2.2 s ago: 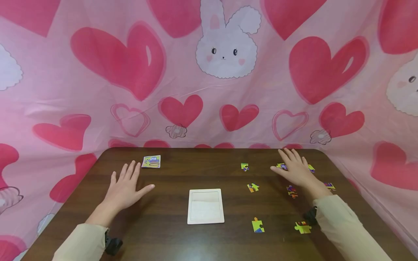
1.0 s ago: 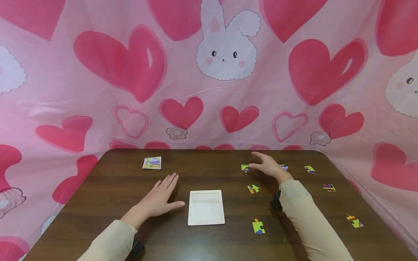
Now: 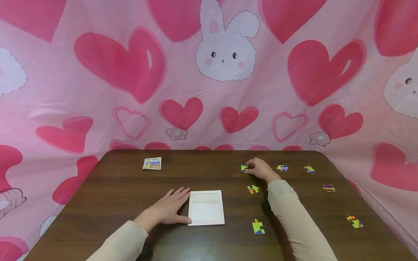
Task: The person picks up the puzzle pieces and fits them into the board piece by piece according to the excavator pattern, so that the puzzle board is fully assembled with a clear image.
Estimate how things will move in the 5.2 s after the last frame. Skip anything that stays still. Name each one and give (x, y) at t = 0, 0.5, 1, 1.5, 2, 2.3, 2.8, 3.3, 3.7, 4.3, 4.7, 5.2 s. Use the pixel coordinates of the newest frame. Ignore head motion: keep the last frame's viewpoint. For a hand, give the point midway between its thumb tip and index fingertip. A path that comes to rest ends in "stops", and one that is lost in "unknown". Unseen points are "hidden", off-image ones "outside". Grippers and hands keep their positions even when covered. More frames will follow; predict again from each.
green corner puzzle piece with black circle: (245, 168) (245, 168) (236, 166) (214, 178) (199, 198) stops
right hand: (247, 170) (248, 171) (239, 168) (216, 181) (200, 199) (197, 203) (196, 203) (195, 202) (208, 180) (249, 153) (274, 153) (285, 167)

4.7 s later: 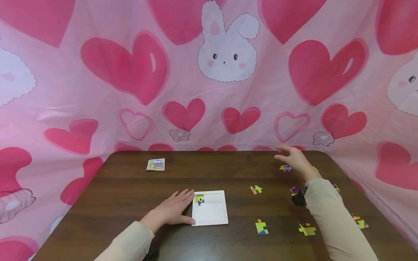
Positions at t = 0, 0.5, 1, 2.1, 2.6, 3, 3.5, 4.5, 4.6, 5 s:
green and blue edge puzzle piece with excavator cab: (285, 168) (285, 168) (285, 167) (283, 169) (264, 161) (240, 164) (213, 191) (210, 199) stops
right hand: (276, 153) (288, 167) (288, 170) (288, 173) (269, 163) (243, 167) (215, 195) (207, 204) stops

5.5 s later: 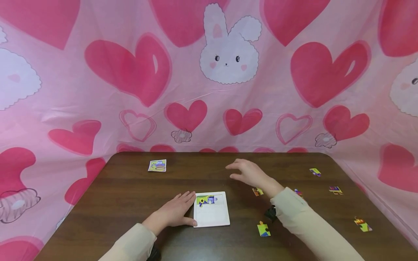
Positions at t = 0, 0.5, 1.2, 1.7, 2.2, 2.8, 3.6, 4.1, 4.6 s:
green corner puzzle piece with purple patch: (315, 172) (315, 172) (315, 171) (313, 174) (312, 175) (312, 176) (297, 166) (264, 164) (235, 181)
right hand: (229, 175) (275, 152) (314, 172) (316, 176) (314, 178) (314, 179) (302, 165) (267, 162) (237, 180)

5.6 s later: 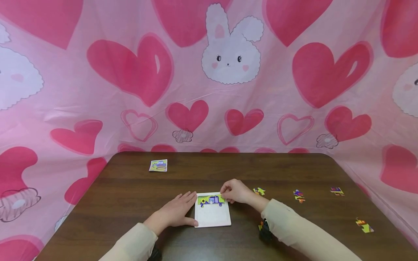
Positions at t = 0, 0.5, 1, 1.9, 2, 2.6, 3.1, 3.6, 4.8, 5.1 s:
green and orange edge puzzle piece: (259, 191) (259, 191) (259, 191) (259, 191) (259, 191) (259, 192) (259, 191) (242, 187) (203, 208) (203, 209)
right hand: (221, 198) (218, 204) (218, 204) (251, 186) (256, 189) (262, 194) (262, 194) (244, 191) (206, 213) (204, 213)

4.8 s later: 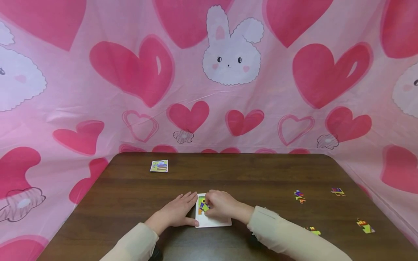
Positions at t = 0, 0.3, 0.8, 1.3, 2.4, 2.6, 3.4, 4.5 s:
purple, red and orange center puzzle piece: (299, 196) (299, 196) (299, 196) (299, 196) (299, 196) (299, 196) (300, 196) (280, 184)
right hand: (207, 213) (205, 213) (204, 213) (202, 214) (272, 177) (286, 179) (304, 201) (285, 187)

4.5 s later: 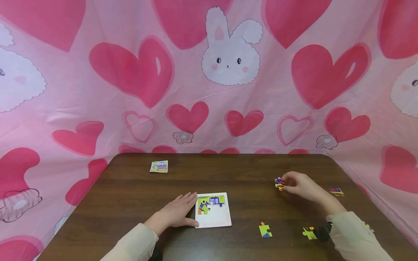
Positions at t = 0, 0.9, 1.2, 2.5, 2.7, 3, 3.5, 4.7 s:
purple, red and orange center puzzle piece: (280, 184) (222, 197) (214, 206) stops
right hand: (284, 187) (224, 201) (216, 208) (212, 214) (212, 214) (214, 211) (237, 185) (332, 177)

